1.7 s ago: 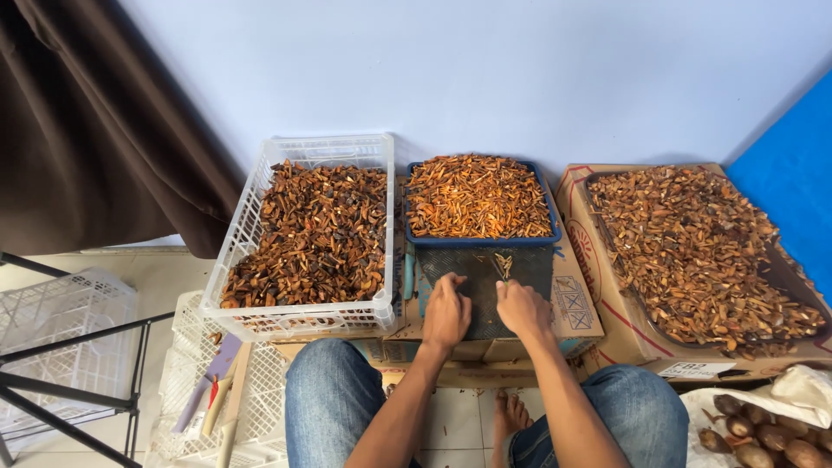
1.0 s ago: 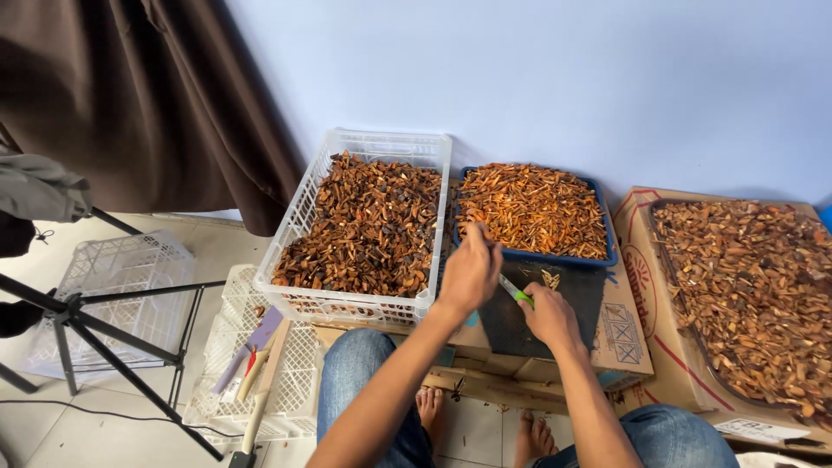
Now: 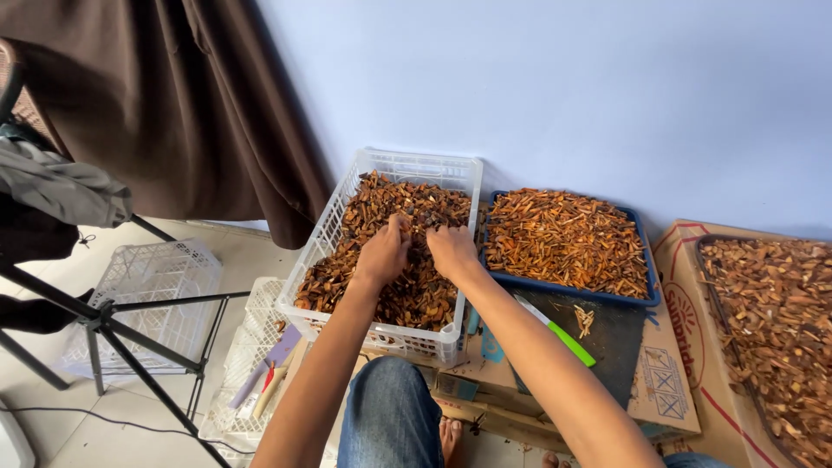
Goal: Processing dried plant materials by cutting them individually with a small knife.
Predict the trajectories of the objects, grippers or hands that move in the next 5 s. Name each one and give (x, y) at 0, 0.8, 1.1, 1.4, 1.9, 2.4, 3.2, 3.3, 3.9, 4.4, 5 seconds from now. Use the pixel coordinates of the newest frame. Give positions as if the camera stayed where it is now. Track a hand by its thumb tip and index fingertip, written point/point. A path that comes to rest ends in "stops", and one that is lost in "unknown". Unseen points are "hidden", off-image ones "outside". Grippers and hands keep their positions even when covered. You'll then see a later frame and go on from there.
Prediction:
small green-handled knife: (555, 329) (555, 329) (555, 329) (555, 329) (557, 333) (558, 337) (571, 355) (568, 354) (564, 353) (562, 354) (553, 347)
brown dried plant piece: hidden (393, 227) (393, 223) (398, 227) (460, 225) (543, 295) (538, 313) (541, 318) (547, 327) (549, 329) (551, 332)
left hand: (407, 242)/(404, 229) (398, 236)/(394, 222) (399, 228)/(392, 219) (404, 227)/(395, 218) (482, 239)/(462, 225) (550, 311)/(544, 293) (533, 325)/(534, 310) (538, 338)/(539, 315) (542, 345)/(543, 318) (542, 346)/(542, 319) (546, 348)/(548, 325)
right hand: (441, 255)/(433, 239) (424, 237)/(417, 229) (403, 237)/(400, 228) (403, 237)/(404, 226) (476, 247)/(476, 238) (564, 350)/(571, 341) (568, 368)/(574, 365) (568, 366)/(571, 366) (560, 365)/(564, 368) (560, 366)/(564, 366) (551, 364)/(556, 362)

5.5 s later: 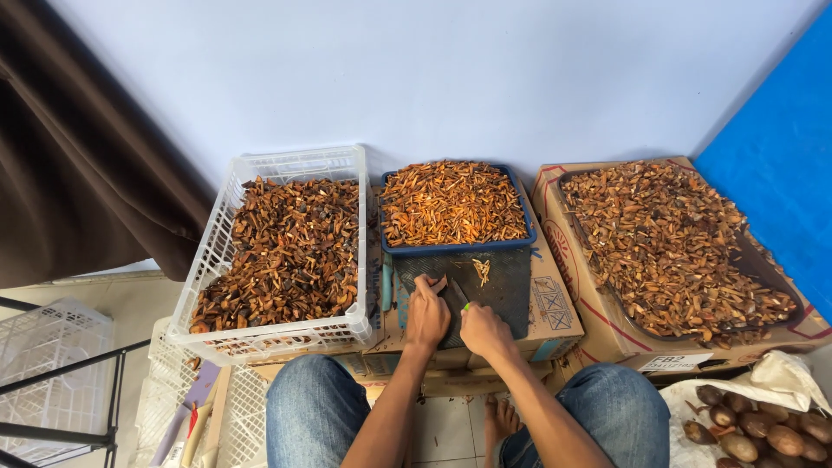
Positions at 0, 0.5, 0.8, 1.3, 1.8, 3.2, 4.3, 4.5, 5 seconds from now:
left hand: (432, 303)/(433, 284) (436, 302)/(436, 283) (434, 303)/(436, 283) (436, 303)/(437, 284) (435, 306)/(436, 285) (434, 304)/(434, 284) (450, 308)/(444, 294) stops

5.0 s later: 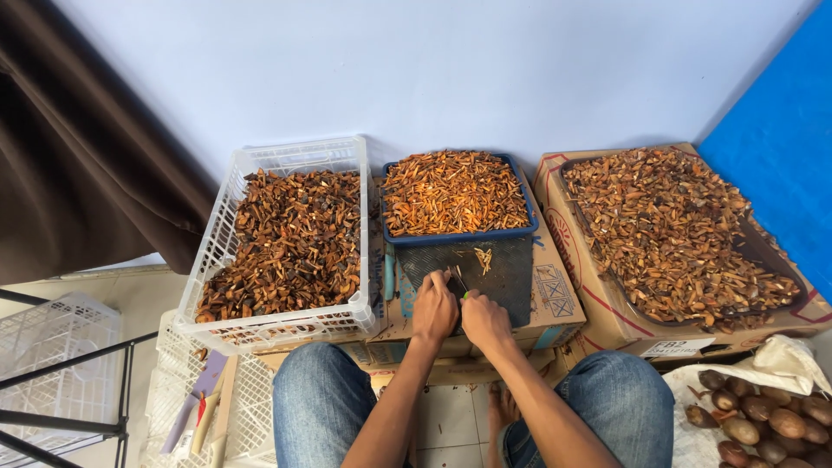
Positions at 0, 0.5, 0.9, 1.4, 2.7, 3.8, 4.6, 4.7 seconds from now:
small green-handled knife: (467, 292) (465, 291) (464, 294) (464, 292) (464, 292) (468, 290) (487, 303) (486, 292)
right hand: (460, 303)/(473, 305) (462, 305)/(473, 308) (463, 307)/(475, 314) (465, 309)/(471, 312) (455, 307)/(470, 321) (464, 302)/(476, 311) (489, 305)/(499, 327) (489, 298)/(496, 310)

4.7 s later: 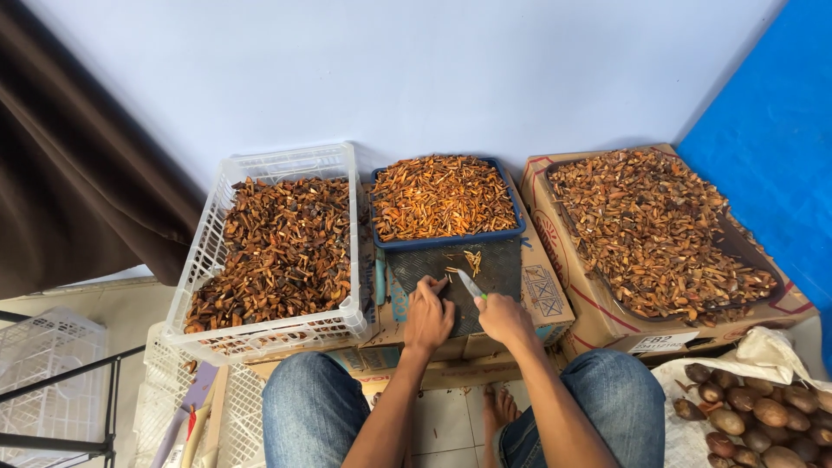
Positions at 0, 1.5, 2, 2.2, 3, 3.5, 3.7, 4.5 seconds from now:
small green-handled knife: (477, 294) (463, 278) stops
left hand: (444, 302)/(439, 288) (441, 281)/(435, 274) (288, 222)/(279, 212) (238, 224)/(230, 217) (238, 224)/(234, 218) (252, 227)/(243, 221) (252, 234)/(245, 223) (266, 213)/(255, 210)
right hand: (479, 298)/(487, 311) (465, 288)/(468, 284) (405, 259)/(398, 259) (353, 231)/(347, 236) (275, 221)/(270, 224) (285, 227)/(279, 224) (287, 230)/(279, 228) (270, 218)/(269, 212)

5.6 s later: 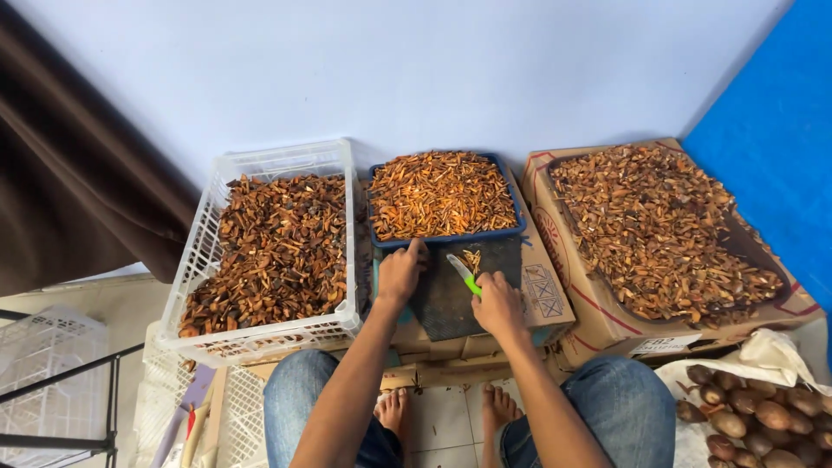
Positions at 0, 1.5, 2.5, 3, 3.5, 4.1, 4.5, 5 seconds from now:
dark brown dried plant piece: (422, 259) (432, 271) (440, 271) (439, 268) (442, 267) stops
left hand: (423, 267)/(421, 251) (427, 273)/(419, 265) (443, 277)/(430, 264) (438, 270)/(429, 258) (434, 268)/(405, 258) (442, 269)/(401, 256) stops
right hand: (475, 298)/(478, 287) (473, 295)/(472, 301) (472, 301)/(475, 307) (472, 303)/(476, 308) (471, 303)/(476, 306) (468, 303)/(475, 304) (467, 302)/(474, 303) (462, 298)/(469, 306)

